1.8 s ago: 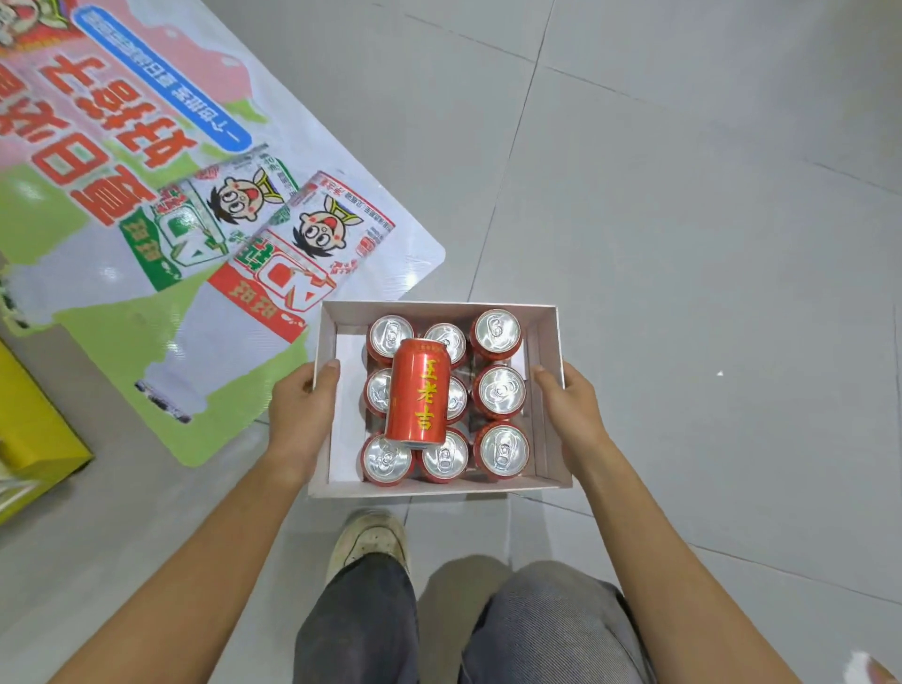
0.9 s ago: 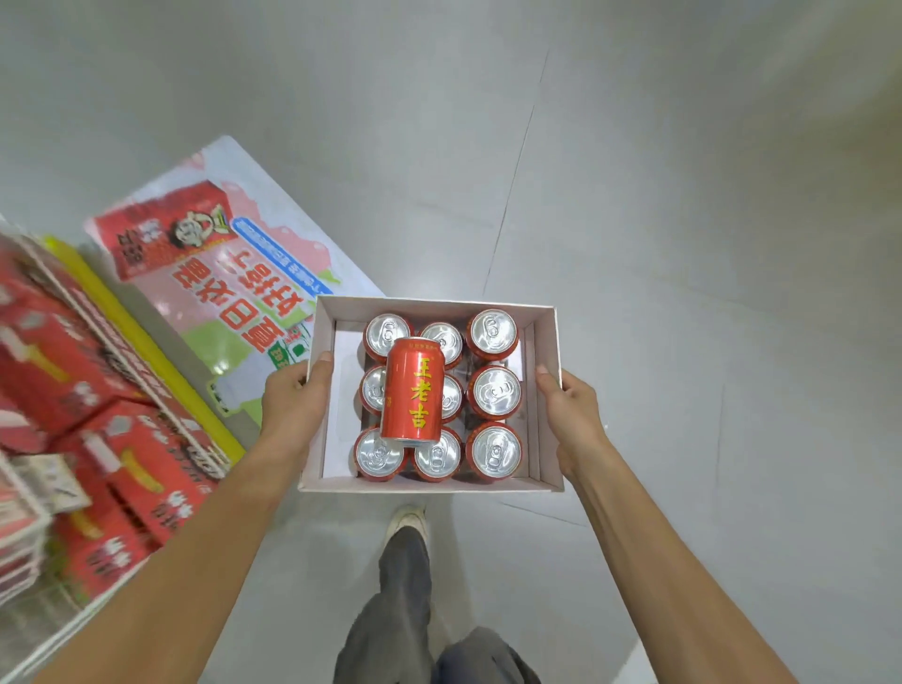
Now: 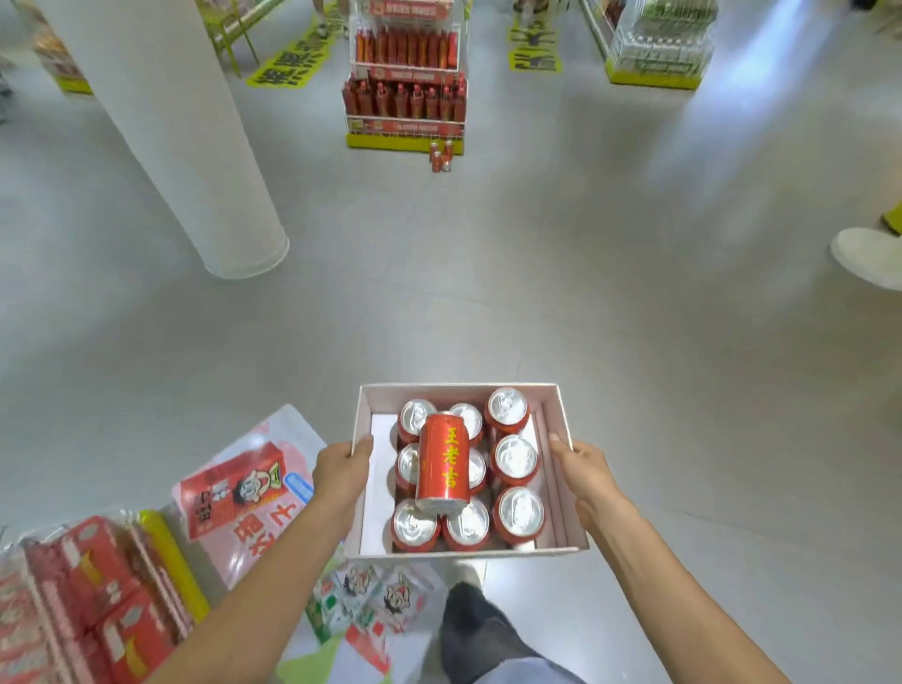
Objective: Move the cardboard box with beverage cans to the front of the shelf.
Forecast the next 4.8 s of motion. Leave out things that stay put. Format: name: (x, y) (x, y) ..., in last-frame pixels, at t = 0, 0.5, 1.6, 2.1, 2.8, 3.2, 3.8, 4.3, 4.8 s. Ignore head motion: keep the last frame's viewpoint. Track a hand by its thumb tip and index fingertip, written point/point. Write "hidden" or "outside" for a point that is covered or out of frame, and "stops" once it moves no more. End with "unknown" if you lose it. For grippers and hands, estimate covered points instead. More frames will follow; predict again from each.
white cardboard box: (464, 470) (445, 289) (406, 118) (384, 86) (374, 76) (384, 118) (394, 178) stops
red beverage can: (443, 461) (431, 264) (395, 83) (370, 48) (363, 37) (375, 84) (387, 150) stops
red beverage can: (514, 460) (481, 261) (425, 78) (395, 45) (385, 35) (394, 83) (401, 150) stops
red beverage can: (416, 419) (412, 243) (383, 74) (362, 40) (356, 30) (370, 78) (382, 145) stops
red beverage can: (507, 410) (477, 236) (423, 69) (397, 38) (385, 30) (394, 78) (401, 144) stops
red beverage can: (409, 467) (407, 266) (380, 83) (357, 46) (353, 35) (367, 82) (379, 149) stops
red beverage can: (465, 422) (448, 245) (405, 74) (381, 41) (371, 32) (382, 79) (392, 146) stops
red beverage can: (414, 525) (413, 293) (384, 90) (357, 51) (354, 38) (367, 86) (379, 154) stops
red beverage can: (475, 470) (454, 268) (410, 81) (382, 46) (373, 35) (383, 83) (393, 150) stops
left hand: (369, 425)/(370, 449) (377, 258)/(379, 271) (360, 81)/(361, 84) (344, 42)/(345, 60) (342, 29)/(342, 30) (358, 80)/(359, 85) (371, 148)/(370, 155) stops
right hand: (551, 430)/(539, 441) (510, 246)/(502, 257) (439, 71)/(436, 78) (410, 43)/(406, 47) (396, 33)/(399, 46) (403, 80)/(402, 86) (409, 148)/(406, 149) stops

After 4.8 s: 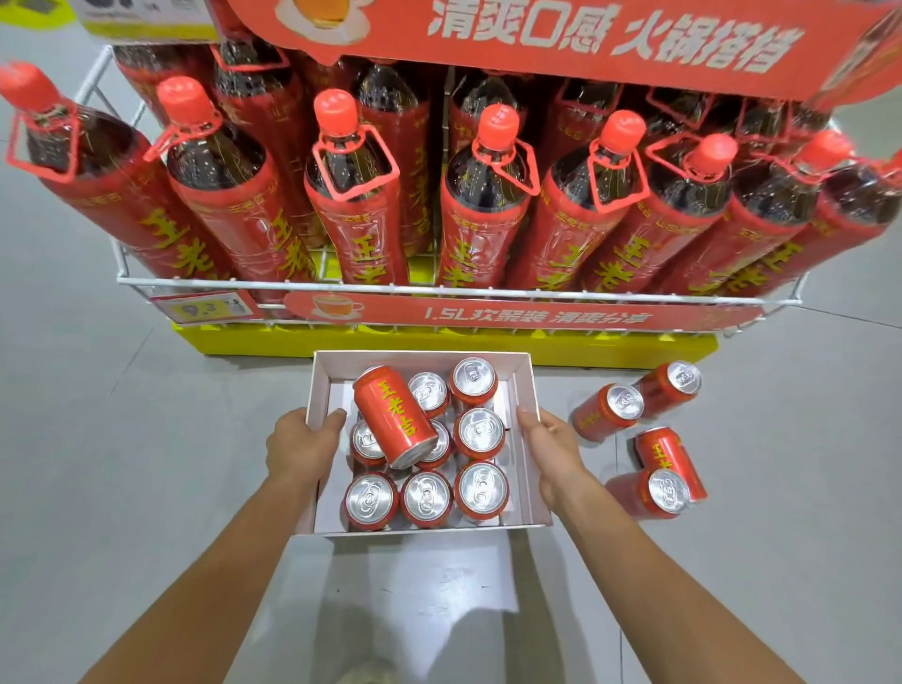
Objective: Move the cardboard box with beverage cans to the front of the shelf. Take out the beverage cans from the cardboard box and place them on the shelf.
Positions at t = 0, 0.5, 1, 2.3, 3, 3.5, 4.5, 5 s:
red beverage can: (395, 416) (417, 404) (416, 398) hidden hidden hidden hidden hidden
left hand: (336, 412)/(328, 423) (316, 391)/(306, 393) (446, 391)/(405, 397) unknown
right hand: (519, 412)/(508, 411) (531, 401)/(539, 389) (457, 442)/(486, 421) unknown

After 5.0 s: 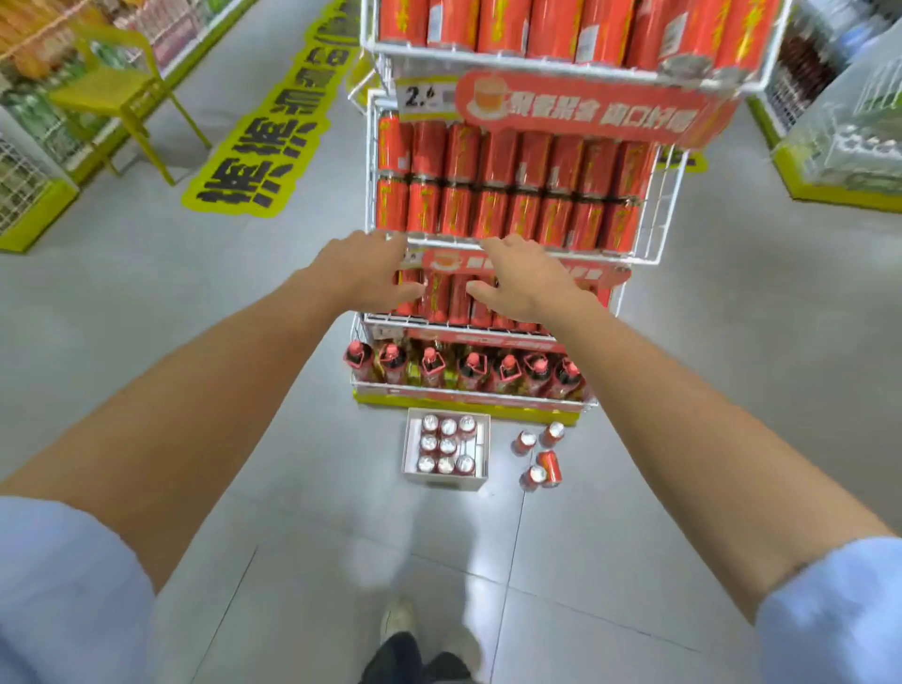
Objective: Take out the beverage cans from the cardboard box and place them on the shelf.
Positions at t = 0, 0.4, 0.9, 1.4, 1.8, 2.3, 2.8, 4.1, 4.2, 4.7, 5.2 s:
red beverage can: (430, 424) (430, 424) (430, 424) (431, 424) (431, 424) (431, 421) (452, 376) outside outside outside outside
red beverage can: (467, 426) (467, 426) (467, 426) (466, 425) (465, 424) (466, 426) (477, 384) outside outside (652, 3) outside
left hand: (425, 292)/(399, 260) (432, 407)/(417, 389) (435, 438)/(426, 424) (435, 431)/(426, 427) (437, 433)/(428, 422) (438, 428)/(427, 419) (461, 374)/(454, 360) outside outside outside outside
right hand: (469, 291)/(488, 260) (461, 408)/(472, 389) (457, 440)/(466, 427) (461, 433)/(474, 422) (458, 431)/(472, 422) (460, 434)/(472, 431) (470, 382)/(488, 375) outside outside outside outside

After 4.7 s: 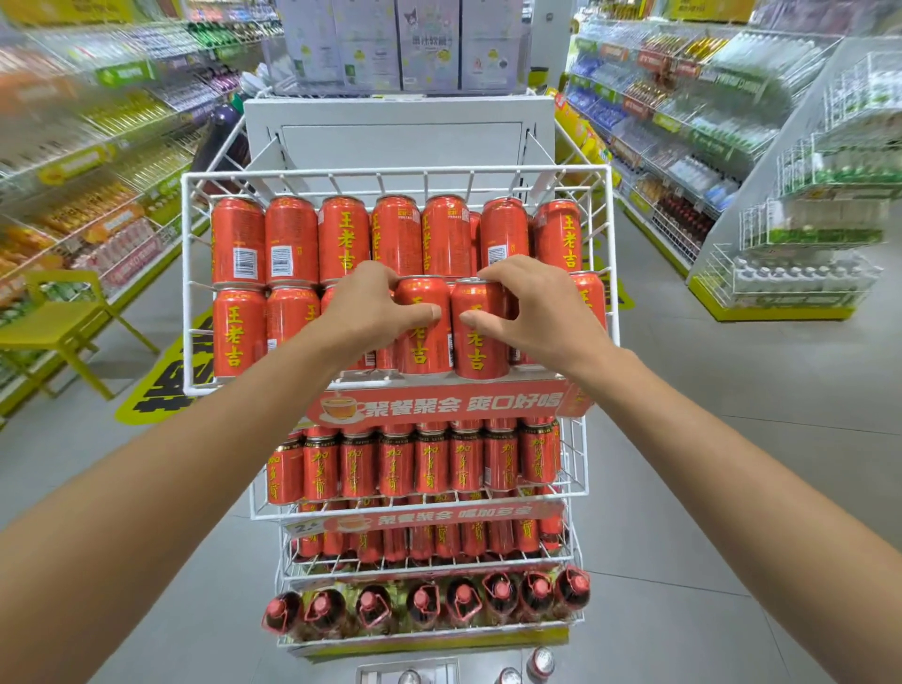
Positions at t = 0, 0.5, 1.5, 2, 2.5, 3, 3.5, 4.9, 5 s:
red beverage can: outside outside outside outside outside outside outside (350, 583) (357, 530)
red beverage can: (410, 677) (410, 677) (410, 677) (410, 677) (410, 677) (410, 677) (409, 682) (413, 572) (428, 521)
left hand: (442, 311)/(419, 309) (445, 312)/(406, 310) (408, 406)/(387, 356) (342, 598)/(331, 521) outside/(300, 676) outside outside (359, 581)/(358, 531) (365, 532)/(362, 481)
right hand: (468, 318)/(485, 282) (467, 306)/(471, 268) (477, 351)/(502, 307) (450, 580)/(486, 534) (369, 678)/(389, 636) outside outside/(411, 677) (380, 529)/(426, 535) (380, 477)/(439, 490)

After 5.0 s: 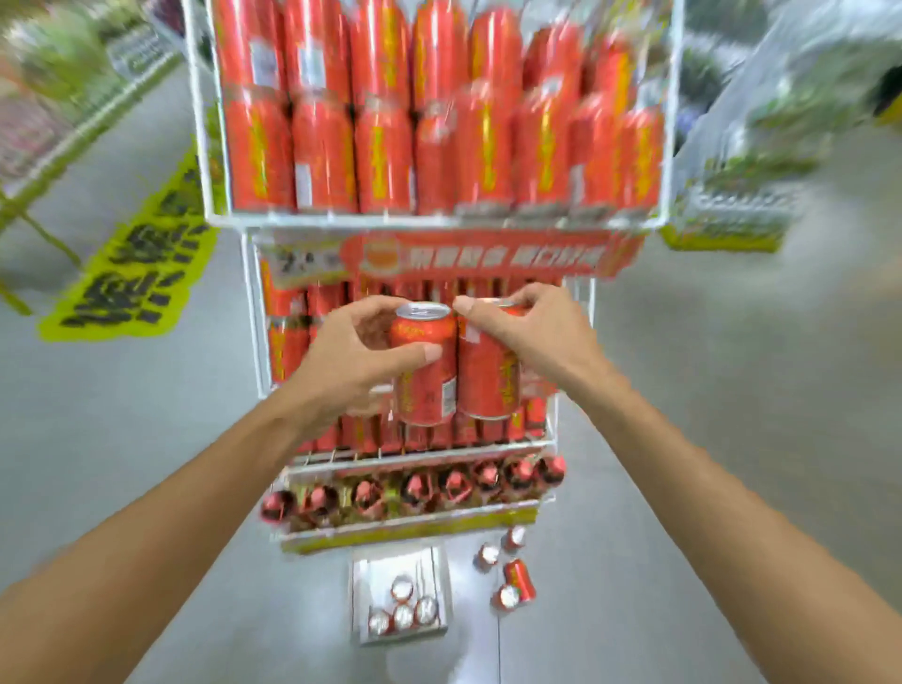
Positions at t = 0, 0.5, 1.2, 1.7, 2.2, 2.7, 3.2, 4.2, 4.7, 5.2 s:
red beverage can: (424, 364) (592, 35) (614, 31) (613, 36) (603, 44) (592, 53) stops
red beverage can: (488, 360) (645, 77) (651, 49) (631, 67) (618, 75) (619, 73) (634, 61) (640, 66) stops
left hand: (435, 362)/(420, 321) (621, 13)/(580, 8) (630, 7)/(584, 6) (651, 4)/(576, 29) (649, 32)/(559, 41) (628, 43)/(553, 31) (567, 23)/(508, 24) (366, 402)/(333, 366) (371, 580)/(354, 564) (385, 616)/(375, 600)
right hand: (459, 301)/(501, 328) outside/(682, 38) outside/(694, 13) outside/(671, 16) (628, 35)/(662, 43) (627, 45)/(663, 45) (643, 50)/(673, 45) (394, 390)/(408, 327) (405, 579)/(416, 553) (397, 598)/(403, 577)

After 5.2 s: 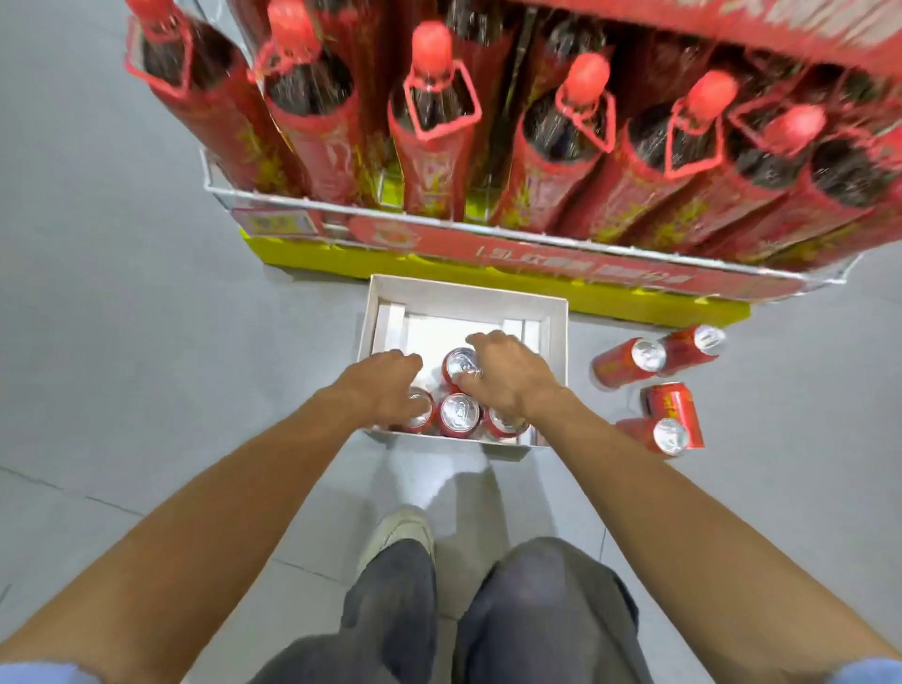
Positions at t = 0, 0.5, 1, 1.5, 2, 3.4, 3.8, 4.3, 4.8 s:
red beverage can: (414, 409) (421, 380) (458, 38) hidden hidden hidden hidden hidden hidden
red beverage can: (461, 368) (461, 348) (525, 199) hidden hidden hidden hidden hidden hidden
left hand: (426, 402)/(411, 372) (436, 382)/(424, 354) (460, 256)/(422, 202) unknown
right hand: (456, 377)/(472, 349) (446, 334)/(460, 319) (483, 221)/(503, 184) unknown

